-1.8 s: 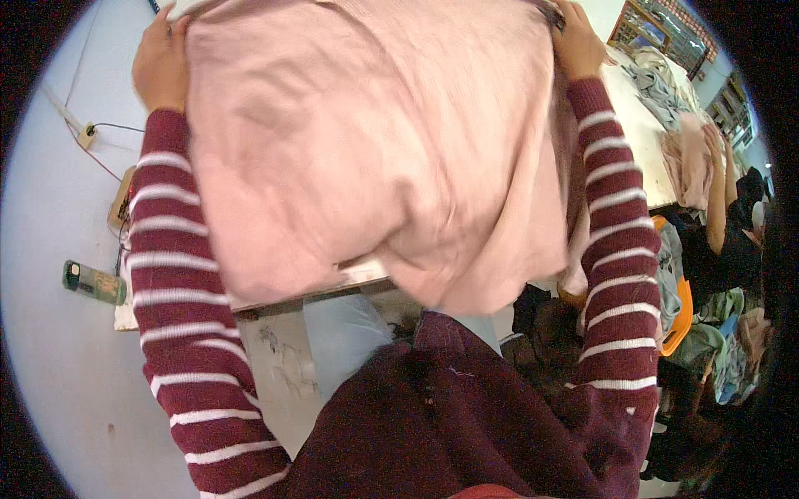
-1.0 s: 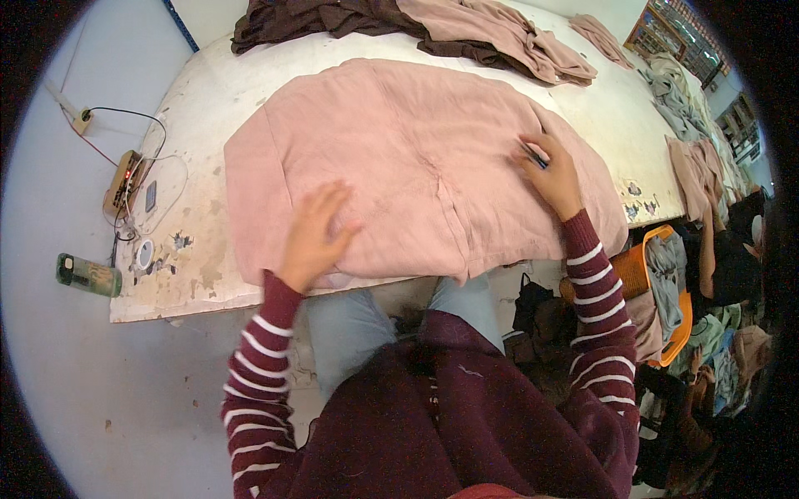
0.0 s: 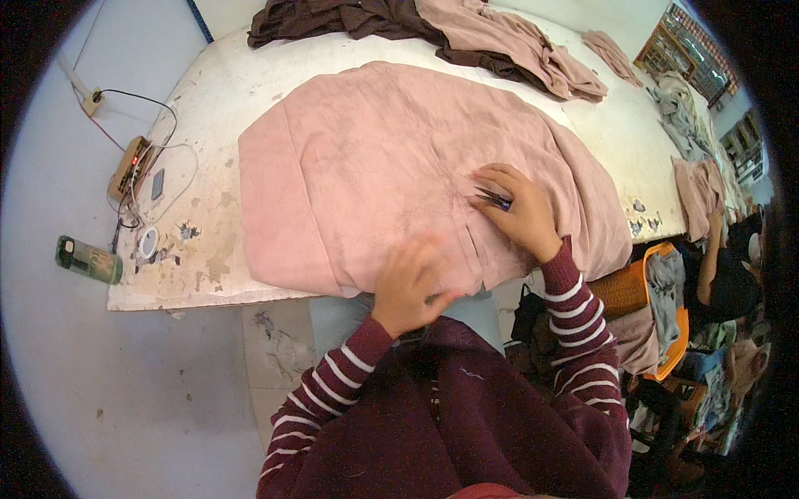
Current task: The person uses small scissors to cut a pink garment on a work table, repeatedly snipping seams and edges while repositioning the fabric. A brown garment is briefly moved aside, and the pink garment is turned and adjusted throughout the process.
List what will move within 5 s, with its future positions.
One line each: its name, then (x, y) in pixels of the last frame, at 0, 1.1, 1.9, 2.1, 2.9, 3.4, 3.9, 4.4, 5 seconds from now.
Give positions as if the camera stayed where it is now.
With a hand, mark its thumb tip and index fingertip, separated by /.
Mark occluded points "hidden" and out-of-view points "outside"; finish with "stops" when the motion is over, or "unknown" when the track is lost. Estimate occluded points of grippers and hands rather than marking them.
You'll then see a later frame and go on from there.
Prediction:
pink garment: (418, 175) (414, 172) (433, 183) (433, 183) (439, 193) (442, 192) (444, 191) stops
small black thread scissors: (494, 198) (481, 106) (661, 267) (536, 312) (468, 324) (472, 333) (529, 262) (538, 270) (536, 268)
left hand: (460, 292)/(448, 242) (386, 163)/(364, 133) (399, 192)/(394, 165) (462, 307)/(472, 294) (426, 307)/(443, 296) (421, 306)/(439, 295) (473, 300)/(487, 277) (468, 288)/(477, 274) (464, 284)/(474, 274)
right hand: (482, 197)/(484, 171) (458, 101)/(452, 109) (651, 247)/(657, 249) (515, 316)/(515, 311) (471, 304)/(458, 314) (467, 317)/(459, 324) (517, 258)/(524, 245) (520, 260)/(527, 244) (523, 256)/(527, 252)

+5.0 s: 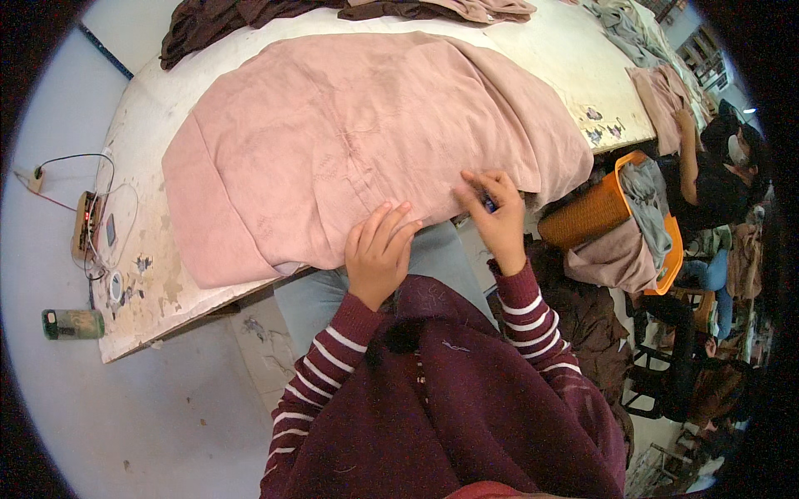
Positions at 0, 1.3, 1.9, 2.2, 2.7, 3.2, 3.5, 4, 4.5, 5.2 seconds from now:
pink garment: (365, 145) (336, 153) (337, 142) (330, 142) (326, 143) (320, 146) (319, 147) (319, 146) (336, 145) (328, 148)
small black thread scissors: (484, 200) (399, 266) (443, 97) (442, 106) (432, 153) (378, 202) (372, 206) (368, 207) (368, 226) (497, 81)
left hand: (409, 236)/(415, 222) (272, 265)/(245, 259) (252, 180)/(241, 177) (335, 221)/(313, 201) (329, 253)/(336, 240) (328, 258)/(335, 247) (329, 259)/(336, 247) (330, 260)/(335, 248) (326, 257)/(336, 249) (335, 257)/(338, 244)
right hand: (464, 190)/(470, 184) (404, 265)/(382, 246) (414, 101)/(417, 95) (425, 107)/(429, 85) (412, 164)/(416, 143) (374, 212)/(369, 194) (366, 219)/(367, 200) (363, 220)/(361, 201) (389, 227)/(348, 213) (472, 72)/(466, 73)

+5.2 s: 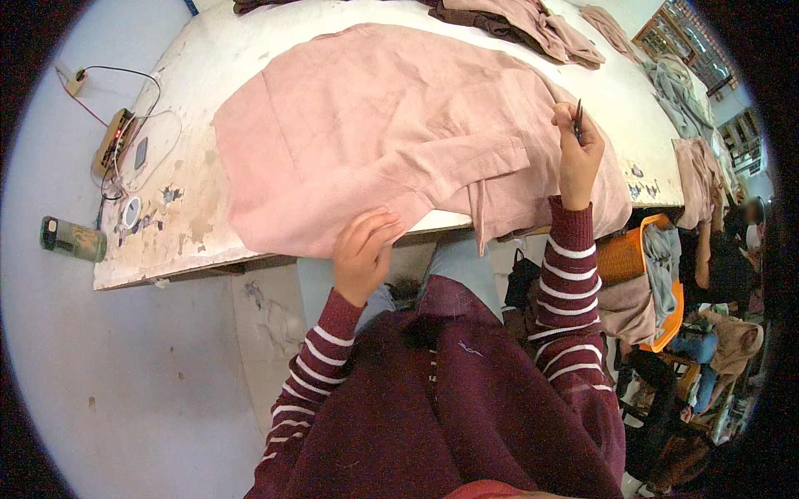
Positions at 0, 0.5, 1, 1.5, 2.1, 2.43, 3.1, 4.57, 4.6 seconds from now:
small black thread scissors: (578, 121) (589, 113) (586, 89) (464, 211) (485, 188) (495, 195) (505, 228) (489, 225) (488, 224)
left hand: (387, 238)/(397, 226) (401, 241)/(413, 233) (437, 203)/(434, 189) (416, 184)/(423, 184) (398, 180)/(396, 171) (428, 239)/(425, 220) (398, 231)/(397, 232) (414, 210)/(411, 176) (426, 226)/(422, 189)
right hand: (561, 107)/(553, 105) (564, 95)/(556, 95) (550, 67)/(529, 63) (460, 227)/(459, 201) (475, 211)/(467, 180) (482, 199)/(464, 181) (472, 220)/(476, 190) (447, 242)/(435, 224) (447, 240)/(438, 223)

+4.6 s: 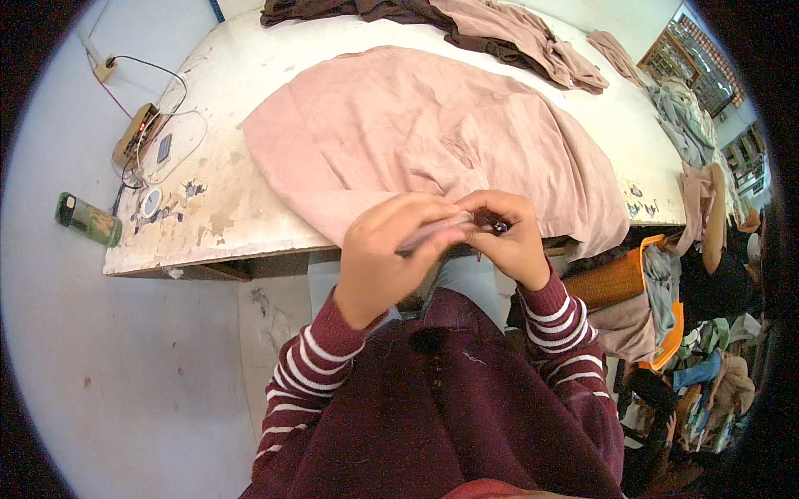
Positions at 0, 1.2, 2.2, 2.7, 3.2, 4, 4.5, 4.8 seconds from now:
pink garment: (431, 143) (467, 144) (672, 298) (663, 296) stops
pink garment: (524, 36) (524, 36) (524, 36) (524, 36) (510, 9) (472, 49) (451, 94) (471, 92)
small black thread scissors: (493, 222) (531, 169) hidden hidden hidden (416, 88) (576, 93) outside
left hand: (440, 216)/(438, 184) (427, 180)/(422, 131) (500, 183)/(503, 169) (461, 158)/(463, 153) (464, 162)/(466, 155) (369, 89)/(349, 81) (414, 124)/(401, 114) (521, 174)/(513, 145)
right hand: (457, 236)/(449, 220) (519, 180)/(532, 143) (720, 305)/(727, 324) (547, 88)/(550, 78) (522, 43)/(529, 33) (394, 98)/(382, 80) (570, 80)/(570, 76) outside

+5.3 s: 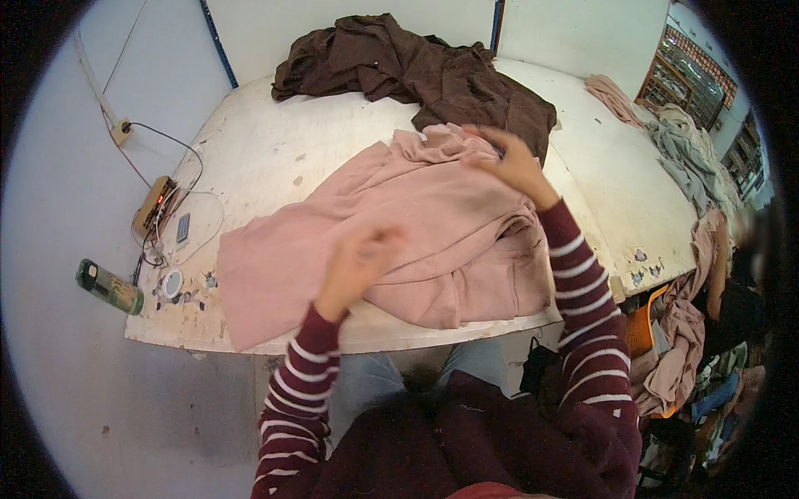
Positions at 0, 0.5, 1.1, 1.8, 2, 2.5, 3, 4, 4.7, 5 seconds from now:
pink garment: (412, 237) (472, 246) (459, 269) (459, 269) (459, 269) (459, 269) (459, 269) (459, 269) (516, 268) (508, 268)
small black thread scissors: (492, 147) hidden hidden hidden (361, 172) (321, 142) (278, 113) hidden (558, 150) (641, 268)
bunch of dark brown garments: (412, 72) (403, 71) (384, 71) (384, 86) (371, 91) (355, 149) (307, 115) (310, 53) (277, 192) (277, 192)
left hand: (396, 247)/(396, 229) (507, 277)/(507, 233) (486, 277)/(492, 245) (489, 282)/(498, 250) (493, 287)/(506, 260) (493, 288)/(505, 260) (489, 277)/(494, 252) (472, 287)/(475, 260) (471, 240)/(471, 215) (481, 316)/(486, 267)
right hand: (463, 158)/(467, 130) (530, 152)/(534, 146) (394, 76)/(431, 63) (355, 164)/(352, 149) (359, 200)/(344, 186) (376, 135)/(387, 109) (270, 143)/(261, 129) (241, 84)/(246, 63) (539, 152)/(543, 132) (623, 263)/(646, 247)

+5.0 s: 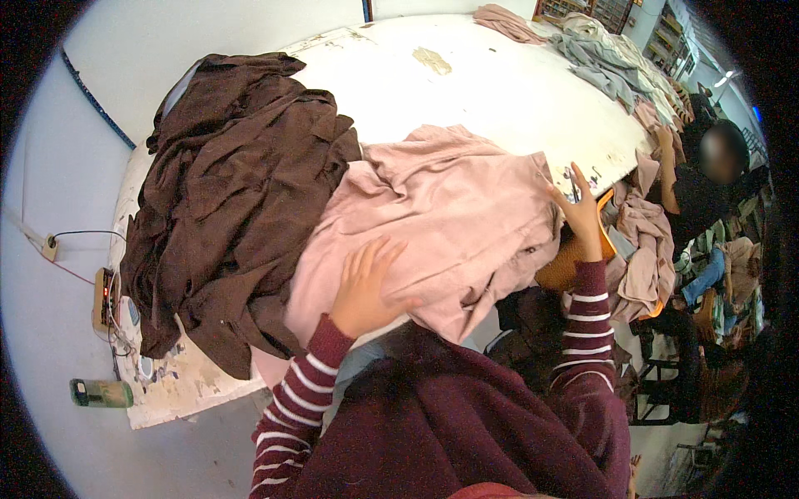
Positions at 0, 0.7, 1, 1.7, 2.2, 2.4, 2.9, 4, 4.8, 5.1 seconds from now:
pink garment: (431, 231) (333, 178) (289, 127) (316, 255) (311, 254) (309, 250) (305, 248) (296, 258) (311, 278) (305, 280)
small black thread scissors: (573, 187) (567, 58) outside (505, 257) (430, 327) (412, 335) (445, 309) (377, 178) (470, 260) (458, 282)
left hand: (411, 294)/(398, 246) (69, 109)/(57, 92) unknown

